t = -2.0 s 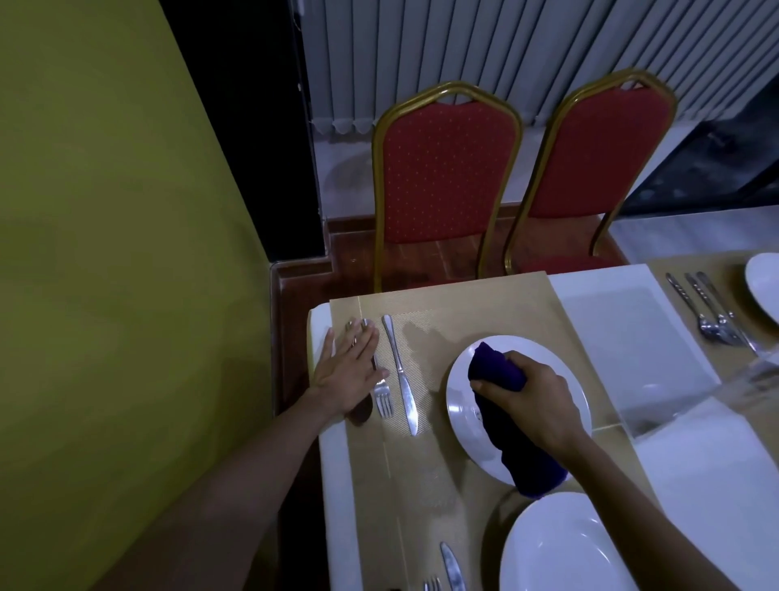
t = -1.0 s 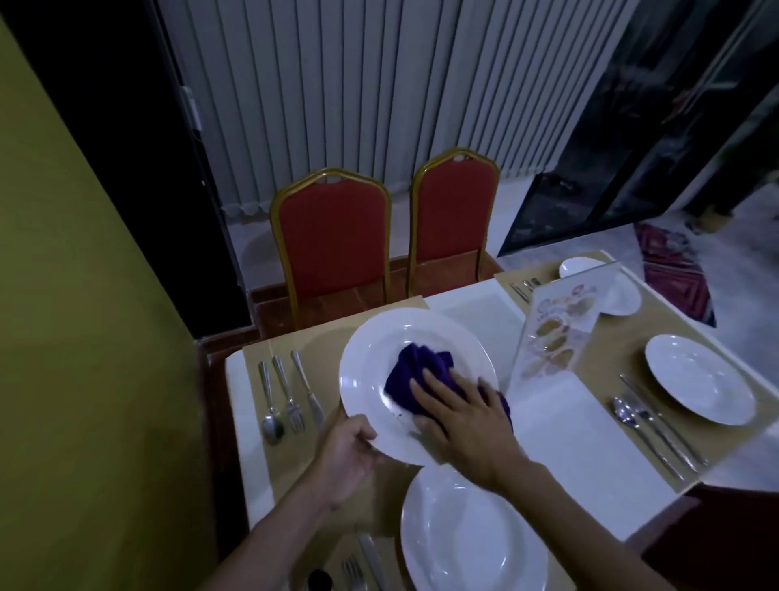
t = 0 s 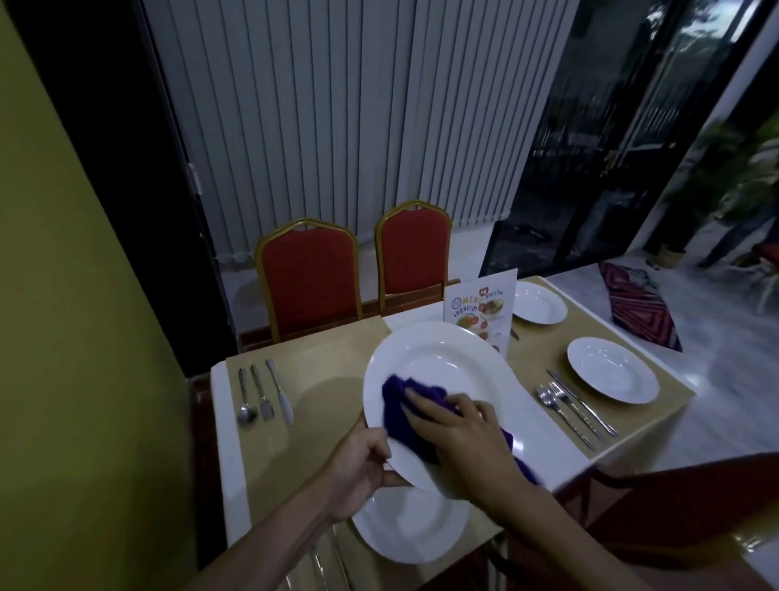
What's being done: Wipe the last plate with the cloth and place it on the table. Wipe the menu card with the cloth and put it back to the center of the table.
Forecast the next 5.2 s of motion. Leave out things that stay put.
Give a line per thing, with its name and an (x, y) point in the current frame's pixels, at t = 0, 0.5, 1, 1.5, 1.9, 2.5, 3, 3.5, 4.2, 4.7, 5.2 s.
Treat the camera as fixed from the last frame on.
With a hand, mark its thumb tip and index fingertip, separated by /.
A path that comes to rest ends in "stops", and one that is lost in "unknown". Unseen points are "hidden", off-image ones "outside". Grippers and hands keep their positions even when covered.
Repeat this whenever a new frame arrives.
dark purple cloth: (436, 422) (444, 378) (463, 447) (401, 380) (373, 393) (385, 373) (397, 386) (524, 410) (557, 367) (541, 348) (566, 259)
white round plate: (446, 408) (474, 438) (395, 406) (399, 413) (371, 423) (329, 364) (333, 356) (346, 357) stops
illustrated menu card: (480, 317) (480, 317) (480, 317) (480, 317) (480, 317) (480, 317) (480, 317) (480, 317) (480, 317) (480, 325) (541, 263)
left hand: (395, 464)/(415, 452) (400, 488)/(400, 469) (346, 448)/(362, 413) (319, 387)/(359, 398) (300, 386)/(331, 400) (306, 371)/(303, 374) (317, 370)/(299, 364) (425, 387)/(410, 361) (476, 353)/(452, 335) (449, 336)/(450, 335) (498, 258)/(498, 256)
right hand: (421, 454)/(398, 410) (418, 388)/(411, 340) (451, 460)/(421, 428) (387, 399)/(372, 351) (357, 413)/(345, 364) (387, 353)/(386, 336) (397, 365)/(395, 348) (523, 388)/(518, 365) (553, 347)/(543, 327) (535, 333)/(526, 317) (556, 262)/(540, 248)

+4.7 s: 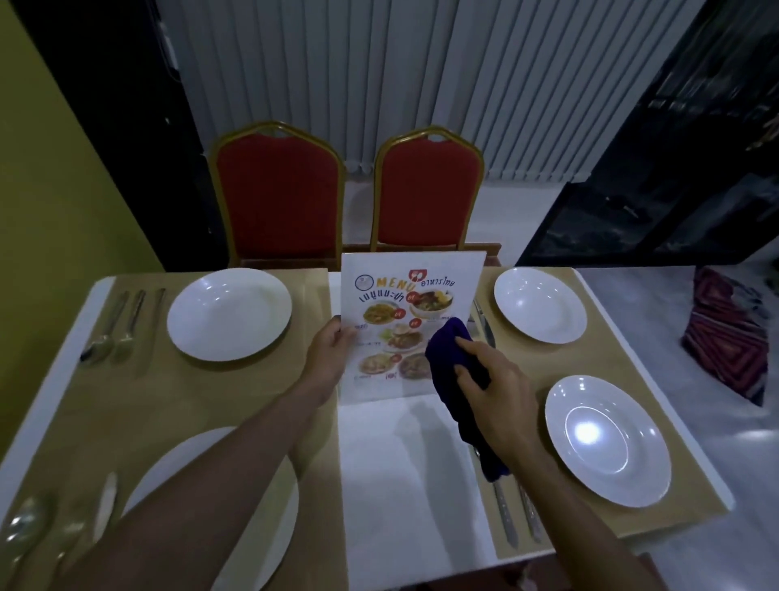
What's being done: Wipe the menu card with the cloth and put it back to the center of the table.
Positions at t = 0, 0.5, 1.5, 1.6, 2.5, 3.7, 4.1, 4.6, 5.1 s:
dark purple cloth: (464, 396) (502, 267) (584, 209) (620, 172) (527, 382) (535, 409) (439, 387) (423, 421) (400, 425)
illustrated menu card: (404, 327) (463, 263) (548, 326) (555, 322) (507, 272) (424, 287) (378, 318) (305, 281) (306, 284)
left hand: (353, 329)/(360, 327) (373, 233)/(390, 229) (401, 273)/(439, 273) (404, 267)/(445, 270) (355, 234)/(390, 229) (288, 246)/(334, 256) (264, 285)/(295, 288) (231, 270)/(246, 267) (237, 278)/(252, 272)
right hand: (463, 370)/(461, 339) (484, 272)/(473, 232) (583, 211)/(595, 125) (635, 156)/(656, 67) (517, 422)/(489, 410) (512, 454)/(504, 463) (422, 415)/(413, 386) (406, 399)/(427, 379) (373, 403)/(370, 383)

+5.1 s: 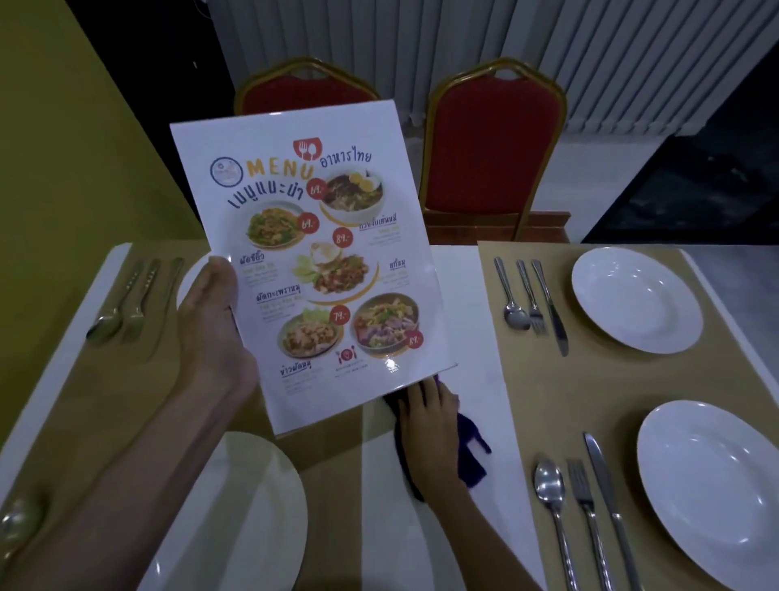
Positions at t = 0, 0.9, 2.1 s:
dark purple cloth: (438, 441) (439, 500) (451, 550)
illustrated menu card: (319, 268) (335, 307) (449, 321)
left hand: (226, 258)/(252, 248) (230, 311)/(261, 289) (372, 329)/(387, 332)
right hand: (406, 414)/(403, 387) (418, 527)/(390, 505) (490, 386)/(504, 368)

